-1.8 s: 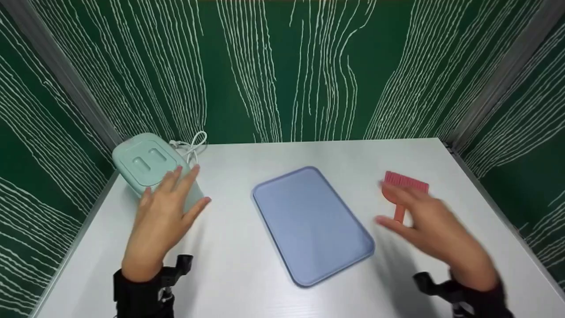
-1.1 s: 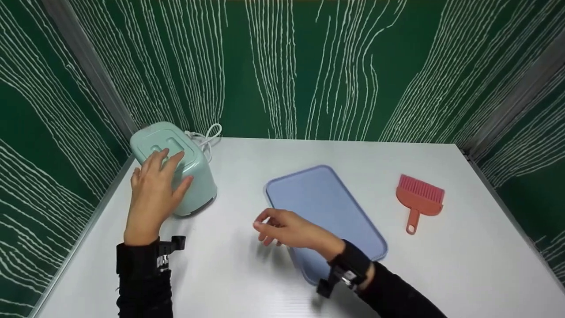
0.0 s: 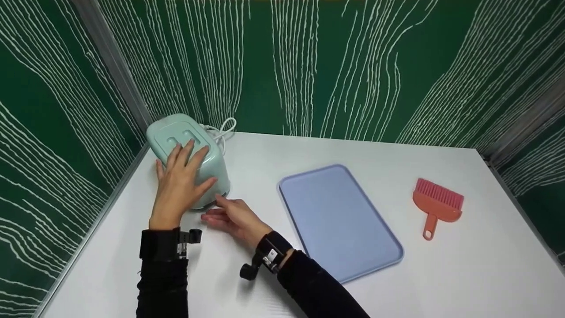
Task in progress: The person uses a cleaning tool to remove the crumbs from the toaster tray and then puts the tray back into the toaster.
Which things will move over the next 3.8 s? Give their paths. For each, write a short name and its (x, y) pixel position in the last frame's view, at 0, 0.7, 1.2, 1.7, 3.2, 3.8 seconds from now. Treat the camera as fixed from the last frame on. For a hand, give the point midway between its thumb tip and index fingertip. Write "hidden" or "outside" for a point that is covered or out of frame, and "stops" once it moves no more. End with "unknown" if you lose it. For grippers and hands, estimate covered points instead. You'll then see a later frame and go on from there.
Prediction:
right hand: (225, 199) (225, 195) (226, 197) (224, 202) (232, 205) (230, 211)

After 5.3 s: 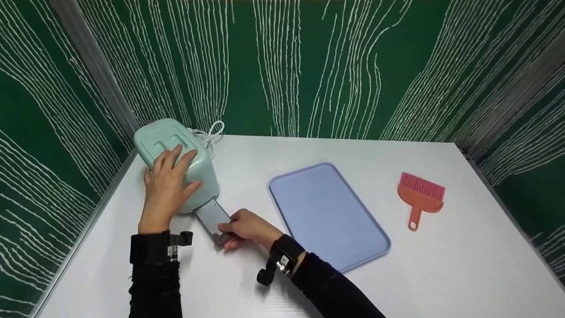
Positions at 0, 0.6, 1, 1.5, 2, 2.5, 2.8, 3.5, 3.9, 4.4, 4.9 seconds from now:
metal toaster crumb tray: (215, 220) (218, 223) (220, 225) (226, 226) (237, 221) (263, 200) (274, 196) (303, 183) (311, 182) (306, 182) (302, 183)
left hand: (210, 166) (209, 166) (210, 166) (209, 167) (210, 168) (210, 167) (216, 164) (273, 173) (303, 193) (318, 199) (315, 198)
right hand: (232, 228) (239, 234) (243, 238) (249, 240) (260, 235) (281, 217) (292, 212) (317, 199) (324, 198) (318, 199) (313, 200)

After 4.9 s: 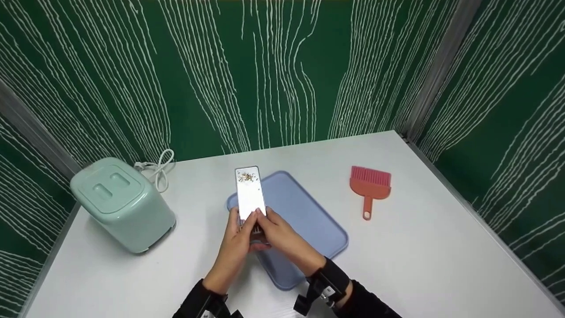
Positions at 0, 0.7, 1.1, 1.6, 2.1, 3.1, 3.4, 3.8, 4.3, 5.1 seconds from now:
left hand: (266, 208) (257, 204) (255, 205) (252, 205) (252, 206) (253, 206) (253, 206) (253, 206) (254, 206) (259, 210)
right hand: (264, 210) (308, 181) (352, 169) (390, 179) (380, 197) (376, 204) (385, 204) (386, 200) (385, 199) (389, 192)

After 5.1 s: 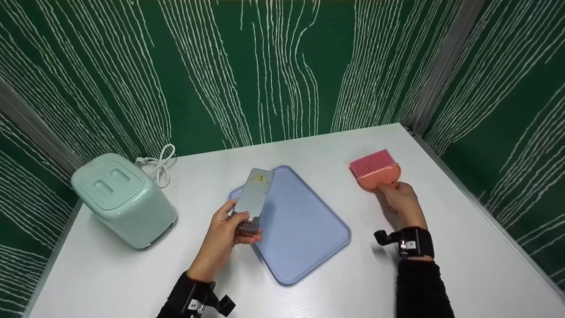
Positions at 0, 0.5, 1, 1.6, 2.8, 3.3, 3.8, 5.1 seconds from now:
metal toaster crumb tray: (253, 198) (255, 202) (257, 202) (255, 200) (255, 207) (240, 215) (236, 214) (247, 209)
small orange brush with pink bristles: (376, 172) (372, 163) (359, 156) (341, 149) (289, 172) (271, 187) (266, 194) (279, 190)
left hand: (260, 206) (265, 208) (261, 211) (255, 209) (248, 210) (252, 207) stops
right hand: (393, 187) (392, 181) (380, 173) (365, 169) (319, 186) (301, 199) (297, 204) (307, 198)

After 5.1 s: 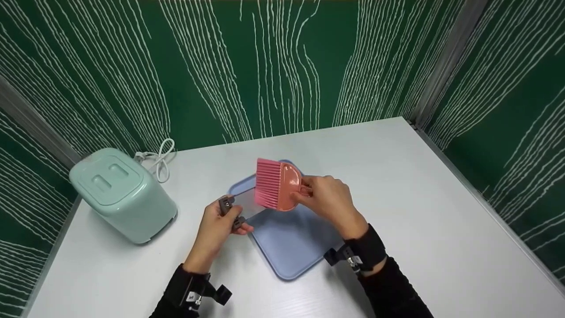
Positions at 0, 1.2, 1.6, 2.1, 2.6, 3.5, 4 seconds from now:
small orange brush with pink bristles: (280, 185) (287, 185) (289, 184) (292, 183) (294, 183) (299, 172) (279, 177)
right hand: (308, 193) (316, 193) (318, 192) (319, 192) (322, 192) (327, 182) (309, 189)

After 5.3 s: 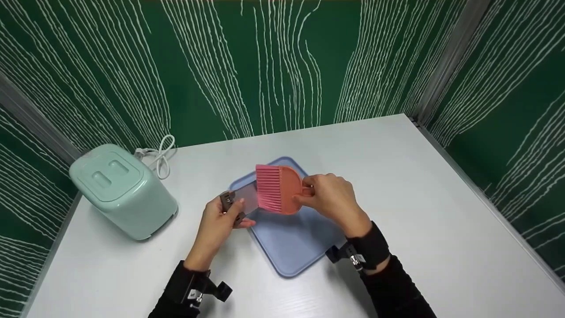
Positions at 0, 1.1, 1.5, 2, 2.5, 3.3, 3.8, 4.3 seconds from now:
metal toaster crumb tray: (247, 199) (252, 193) (251, 192) (252, 192) stops
small orange brush with pink bristles: (281, 190) (294, 183) (298, 175) (294, 161) (293, 166) (294, 171) (295, 176) (294, 181)
right hand: (313, 197) (323, 192) (326, 184) (320, 172) (321, 176) (322, 180) (322, 185) (325, 190)

